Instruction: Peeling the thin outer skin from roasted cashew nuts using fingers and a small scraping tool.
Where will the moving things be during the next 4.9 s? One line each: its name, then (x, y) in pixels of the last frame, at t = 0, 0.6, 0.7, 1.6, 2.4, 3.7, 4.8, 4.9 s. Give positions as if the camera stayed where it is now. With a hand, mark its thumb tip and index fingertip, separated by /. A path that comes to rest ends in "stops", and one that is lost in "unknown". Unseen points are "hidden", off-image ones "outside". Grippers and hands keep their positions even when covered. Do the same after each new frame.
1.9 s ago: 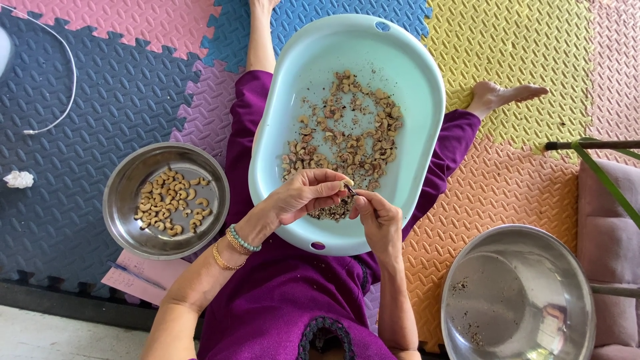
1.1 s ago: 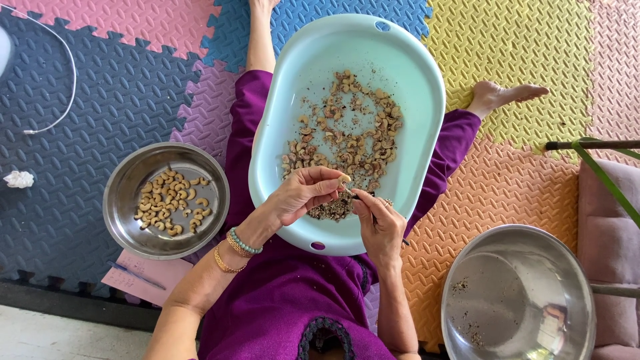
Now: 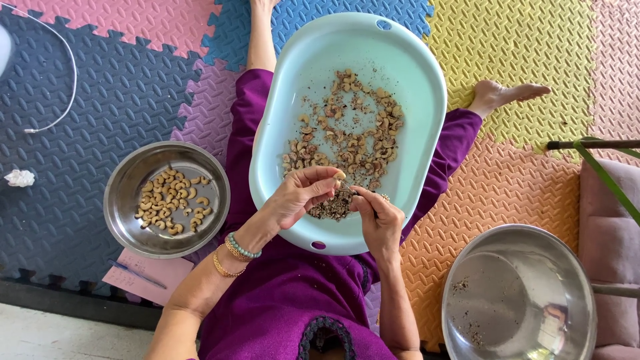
left hand: (333, 181)/(337, 172) (333, 180)/(341, 172) (333, 182)/(340, 172) (334, 179)/(340, 170) (337, 182)/(343, 172) (343, 197)/(350, 180) stops

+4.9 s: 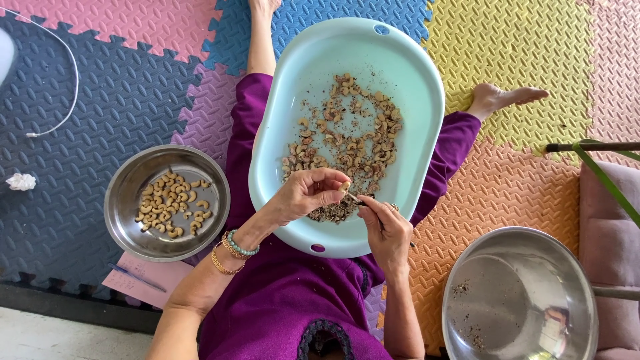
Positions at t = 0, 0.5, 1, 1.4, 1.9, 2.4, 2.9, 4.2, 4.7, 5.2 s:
right hand: (364, 207)/(359, 198) (361, 204)/(360, 196) (362, 203)/(363, 195) (361, 202)/(362, 195) (371, 200)/(373, 192) (358, 204)/(358, 196) stops

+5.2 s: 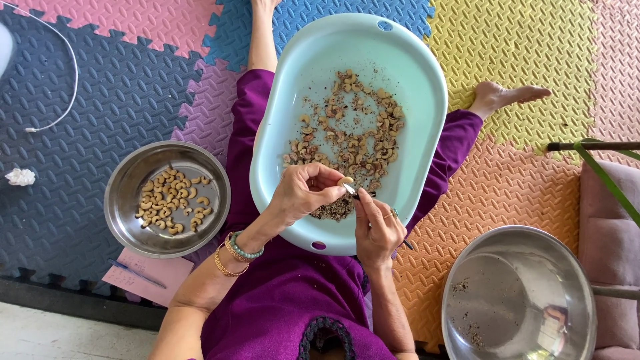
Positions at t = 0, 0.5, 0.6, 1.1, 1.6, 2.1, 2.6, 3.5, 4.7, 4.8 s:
left hand: (345, 193)/(342, 181) (342, 188)/(340, 178) (344, 191)/(342, 179) (335, 181)/(340, 170) (342, 186)/(348, 179) (342, 186)/(346, 178) (343, 188)/(345, 176) (339, 179)/(345, 176) stops

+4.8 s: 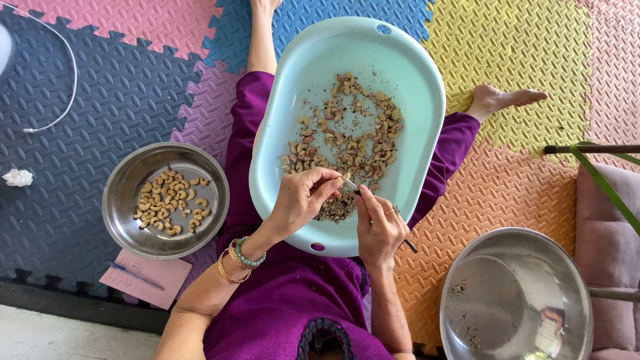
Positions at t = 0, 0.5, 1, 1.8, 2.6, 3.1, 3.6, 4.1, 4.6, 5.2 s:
small black-handled scraping knife: (360, 194) (376, 195) (361, 203) (362, 201) (393, 189) (395, 190) (394, 190) (389, 191) stops
cashew nut: hidden hidden hidden hidden hidden hidden hidden (364, 156) (325, 160) hidden
left hand: (340, 179)/(342, 180) (334, 181)/(340, 177) (340, 191)/(342, 179) (341, 188)/(348, 187) (213, 188)/(198, 164) (355, 124)/(358, 123) (356, 116)/(359, 110) (358, 155)/(366, 149) (320, 162)/(324, 154) (323, 122)/(331, 118)
right hand: (359, 196)/(361, 188) (374, 195)/(372, 188) (359, 204)/(357, 195) (361, 202)/(358, 193) (396, 193)/(393, 189) (399, 195)/(396, 190) (398, 196)/(394, 190) (391, 195)/(388, 190) stops

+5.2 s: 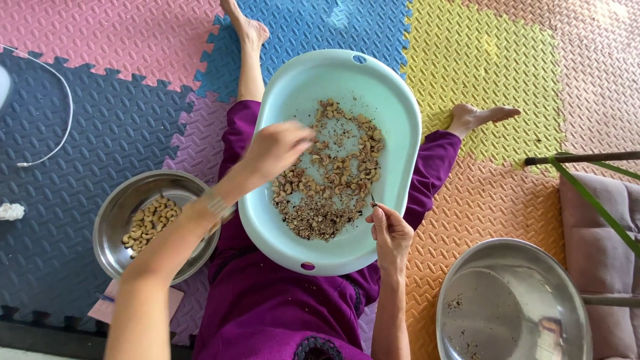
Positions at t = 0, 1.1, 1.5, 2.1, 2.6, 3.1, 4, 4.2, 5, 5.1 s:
small black-handled scraping knife: (374, 205) (364, 204) (361, 207) (362, 208) (358, 208) (357, 209) (359, 209) (359, 209) (359, 214) (359, 214)
cashew nut: hidden (347, 181) (350, 192) (348, 195) (346, 198) (344, 192) (349, 192) (349, 192) (345, 196) (346, 196)
left hand: (307, 141)/(314, 137) (339, 182)/(348, 176) (341, 193)/(348, 183) (340, 197)/(347, 187) (336, 199)/(347, 190) (335, 194)/(345, 184) (348, 202)/(346, 189) (348, 202)/(346, 190) (344, 208)/(342, 196) (344, 208)/(342, 196)
right hand: (378, 211)/(374, 205) (364, 209)/(363, 200) (361, 212)/(360, 202) (364, 213)/(360, 205) (359, 211)/(353, 204) (361, 212)/(353, 207) (358, 212)/(359, 206) (359, 212)/(361, 205) (357, 217)/(360, 211) (357, 218)/(358, 212)

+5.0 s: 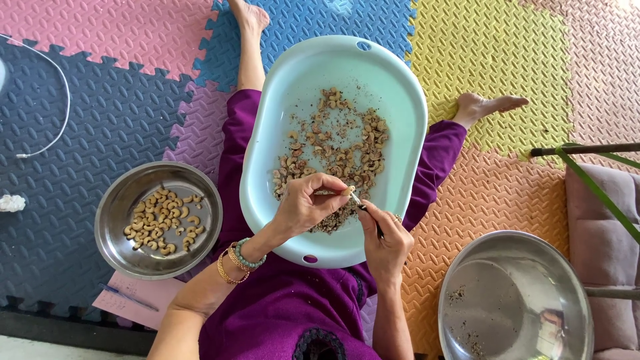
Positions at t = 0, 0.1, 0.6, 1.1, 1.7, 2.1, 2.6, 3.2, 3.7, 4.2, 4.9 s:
left hand: (347, 202)/(345, 189) (347, 202)/(345, 189) (347, 200)/(345, 188) (346, 202)/(345, 187) (348, 199)/(346, 185) (346, 200)/(343, 187) (335, 190)/(344, 182) (338, 195)/(340, 181) (343, 199)/(338, 185) (339, 193)/(338, 184) (209, 203)/(198, 179)
right hand: (361, 211)/(364, 205) (360, 212)/(362, 206) (363, 209)/(363, 204) (368, 206)/(370, 201) (361, 208)/(362, 203) (362, 205)/(364, 196) (367, 207)/(364, 198) (360, 214)/(359, 205) (360, 214)/(359, 206) (359, 199)/(361, 192) (364, 207)/(364, 200)

